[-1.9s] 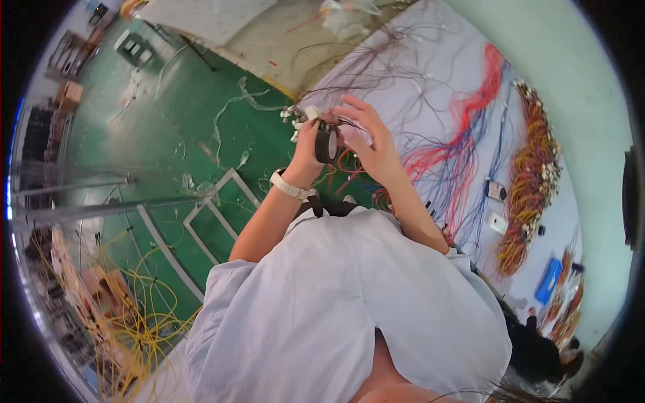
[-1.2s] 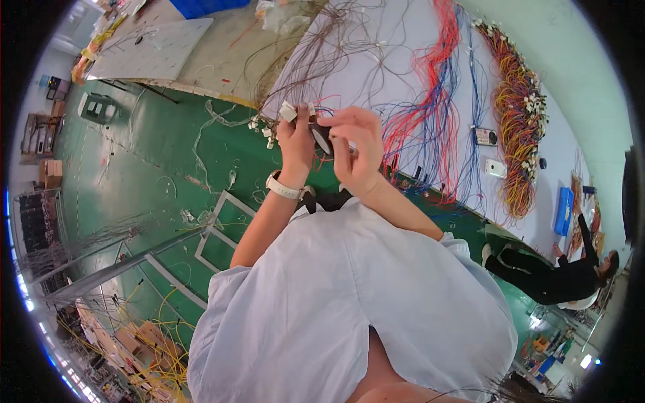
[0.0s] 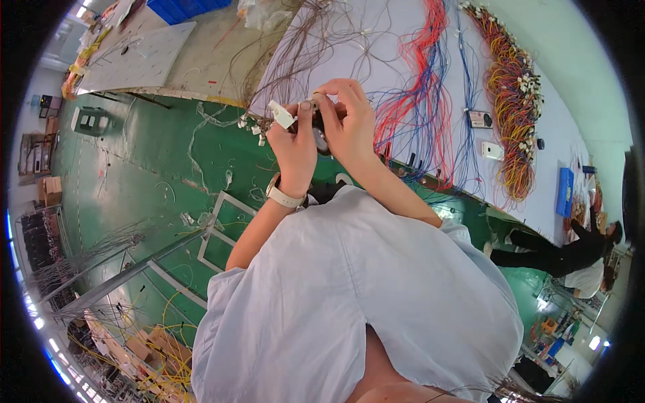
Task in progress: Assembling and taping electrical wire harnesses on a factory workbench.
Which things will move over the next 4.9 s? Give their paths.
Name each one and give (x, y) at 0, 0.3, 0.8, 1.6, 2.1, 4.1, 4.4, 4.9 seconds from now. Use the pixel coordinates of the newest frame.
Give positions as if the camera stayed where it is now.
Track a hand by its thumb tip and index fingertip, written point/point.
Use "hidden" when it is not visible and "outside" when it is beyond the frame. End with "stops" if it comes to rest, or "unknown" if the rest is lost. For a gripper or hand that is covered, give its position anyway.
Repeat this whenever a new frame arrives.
black electrical tape roll: (321, 135) (325, 141) (326, 155) (330, 158) (313, 154) (341, 131) (339, 159) (341, 180)
wire harness with white connectors: (300, 112) (308, 113) (312, 127) (305, 138) (290, 131) (309, 149) (310, 144) (313, 162)
left hand: (305, 104)/(310, 111) (316, 112)/(313, 110) (313, 137)/(312, 121) (307, 147)/(300, 141) (285, 126)/(290, 134) (319, 156)/(315, 154) (304, 151)/(306, 137) (302, 172)/(306, 145)
right hand: (321, 98)/(324, 93) (327, 98)/(329, 95) (320, 106)/(319, 101) (323, 134)/(319, 125) (314, 149)/(314, 113) (347, 161)/(327, 126) (365, 141)/(337, 133) (341, 164)/(323, 154)

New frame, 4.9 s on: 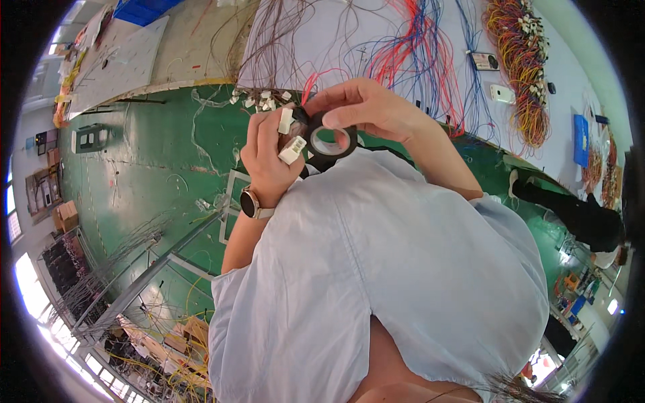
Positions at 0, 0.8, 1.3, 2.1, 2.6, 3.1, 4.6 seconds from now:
black electrical tape roll: (331, 137) (344, 129) (319, 139) (322, 114) (294, 101) (281, 99) (271, 101)
wire harness with white connectors: (296, 123) (295, 115) (289, 110) (288, 107) (287, 111) (294, 135) (285, 129)
left hand: (288, 135)/(284, 106) (291, 119)/(288, 103) (283, 112)/(284, 101) (289, 114)/(285, 109) (274, 110)/(285, 111) (289, 137)/(287, 142) (273, 131)/(278, 134)
right hand: (325, 119)/(307, 113) (317, 107)/(318, 114) (307, 116)/(306, 120) (307, 116)/(302, 99) (312, 122)/(295, 92) (309, 123)/(290, 109) (310, 120)/(297, 73)

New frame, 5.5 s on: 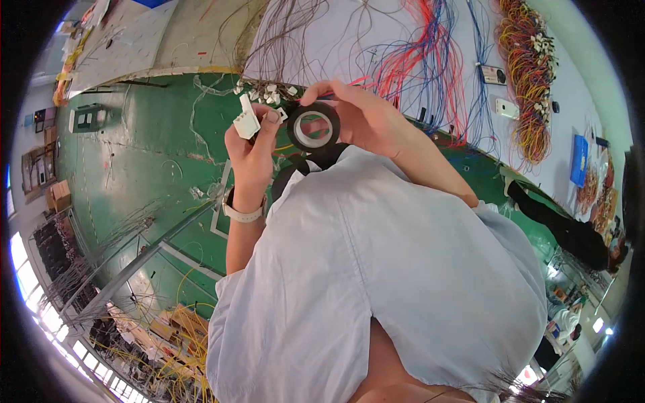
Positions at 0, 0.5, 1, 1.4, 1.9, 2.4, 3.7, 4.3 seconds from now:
black electrical tape roll: (313, 127) (306, 105) (291, 80) (315, 115) (334, 116) (283, 85) (341, 119) (350, 139)
wire harness with white connectors: (279, 114) (276, 102) (284, 113) (282, 103) (302, 108) (299, 122) (313, 152) (315, 155)
left hand: (271, 113)/(273, 116) (260, 104)/(266, 106) (275, 111)/(282, 114) (278, 113)/(276, 111) (297, 116)/(298, 114) (291, 112)/(305, 120) (297, 146)/(305, 148) (302, 155)/(309, 164)
right hand: (325, 102)/(306, 101) (303, 124)/(288, 82) (329, 95)/(299, 93) (313, 107)/(296, 90) (327, 131)/(310, 91) (315, 105)/(308, 71) (343, 146)/(310, 101) (368, 150)/(332, 130)

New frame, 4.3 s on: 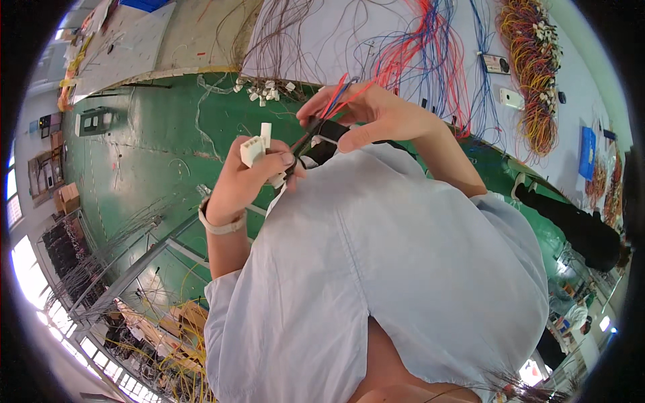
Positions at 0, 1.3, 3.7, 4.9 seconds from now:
black electrical tape roll: (331, 131) (317, 131) (357, 131) (349, 114)
wire harness with white connectors: (297, 149) (296, 132) (301, 141) (310, 133)
left hand: (287, 150)/(294, 158) (299, 143)/(302, 152) (295, 139)/(300, 160) (302, 128)/(306, 149)
right hand: (348, 142)/(314, 123) (327, 154)/(301, 124) (360, 91)/(319, 110) (358, 136)/(324, 104)

